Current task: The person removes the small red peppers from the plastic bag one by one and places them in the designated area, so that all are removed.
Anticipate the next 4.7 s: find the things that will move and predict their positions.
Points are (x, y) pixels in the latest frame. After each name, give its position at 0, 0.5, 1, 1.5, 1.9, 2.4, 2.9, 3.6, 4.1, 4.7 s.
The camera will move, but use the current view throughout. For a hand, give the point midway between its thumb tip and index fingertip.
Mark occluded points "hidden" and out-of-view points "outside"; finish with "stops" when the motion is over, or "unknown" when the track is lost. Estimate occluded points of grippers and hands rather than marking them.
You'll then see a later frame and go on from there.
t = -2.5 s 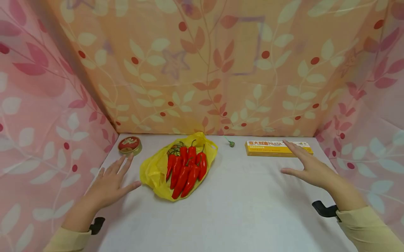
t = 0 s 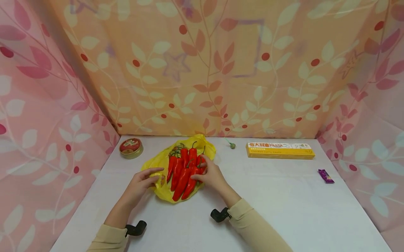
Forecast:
red pepper: (191, 183) (195, 180) (211, 170) (233, 171) (249, 173) (268, 178) (288, 182) (305, 187) (309, 190) (310, 191)
right hand: (195, 165) (197, 162) (211, 154) (233, 151) (245, 160) (265, 165) (284, 169) (300, 175) (303, 179) (306, 175)

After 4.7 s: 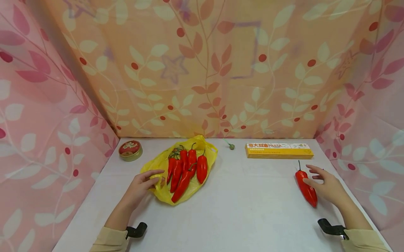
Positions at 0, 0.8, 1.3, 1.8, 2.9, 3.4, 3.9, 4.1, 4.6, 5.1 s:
red pepper: (182, 185) (182, 185) (182, 185) (182, 185) (182, 185) (182, 185) (181, 186) (182, 186) (181, 186) (189, 182)
right hand: (305, 174) (279, 166) (251, 164) (230, 165) (194, 169) (186, 171) (181, 173) (181, 176) (181, 175) (189, 164)

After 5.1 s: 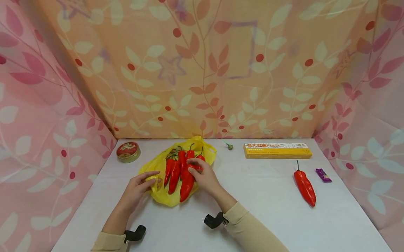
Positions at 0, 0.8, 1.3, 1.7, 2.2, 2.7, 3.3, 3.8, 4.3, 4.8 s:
red pepper: (187, 183) (216, 175) (230, 176) (241, 177) (255, 182) (273, 184) (290, 187) (291, 188) (294, 188) hidden
right hand: (187, 165) (216, 158) (228, 161) (237, 165) (253, 171) (270, 172) (287, 178) (289, 179) (291, 180) (273, 170)

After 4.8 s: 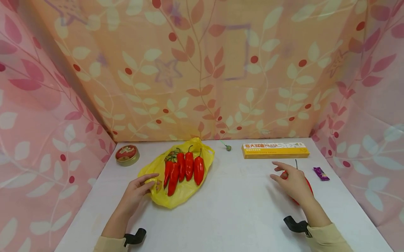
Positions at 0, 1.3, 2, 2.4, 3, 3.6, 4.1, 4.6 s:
red pepper: (199, 170) (199, 170) (198, 170) (198, 169) (197, 169) (205, 167) (219, 175) (240, 179)
right hand: (271, 169) (203, 159) (196, 168) (197, 171) (197, 176) (203, 170) (219, 176) (237, 175)

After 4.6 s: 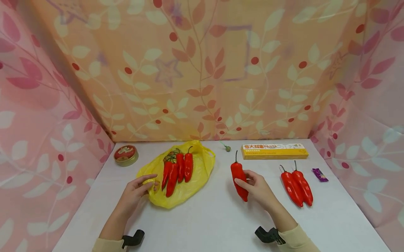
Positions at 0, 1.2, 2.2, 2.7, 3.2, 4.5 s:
red pepper: (239, 180) (277, 188) (282, 189) stops
right hand: (236, 176) (273, 181) (276, 179) (253, 167) (218, 162) (182, 163)

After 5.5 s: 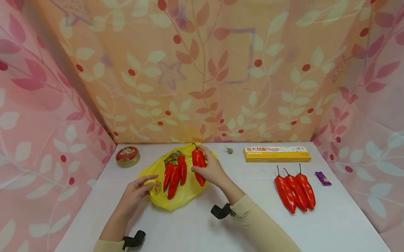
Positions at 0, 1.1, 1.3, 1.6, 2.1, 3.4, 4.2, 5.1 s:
red pepper: (199, 165) (258, 178) (266, 180) (272, 188) (273, 191) stops
right hand: (193, 156) (255, 166) (263, 170) (268, 178) (271, 184) (228, 165) (191, 158) (179, 162)

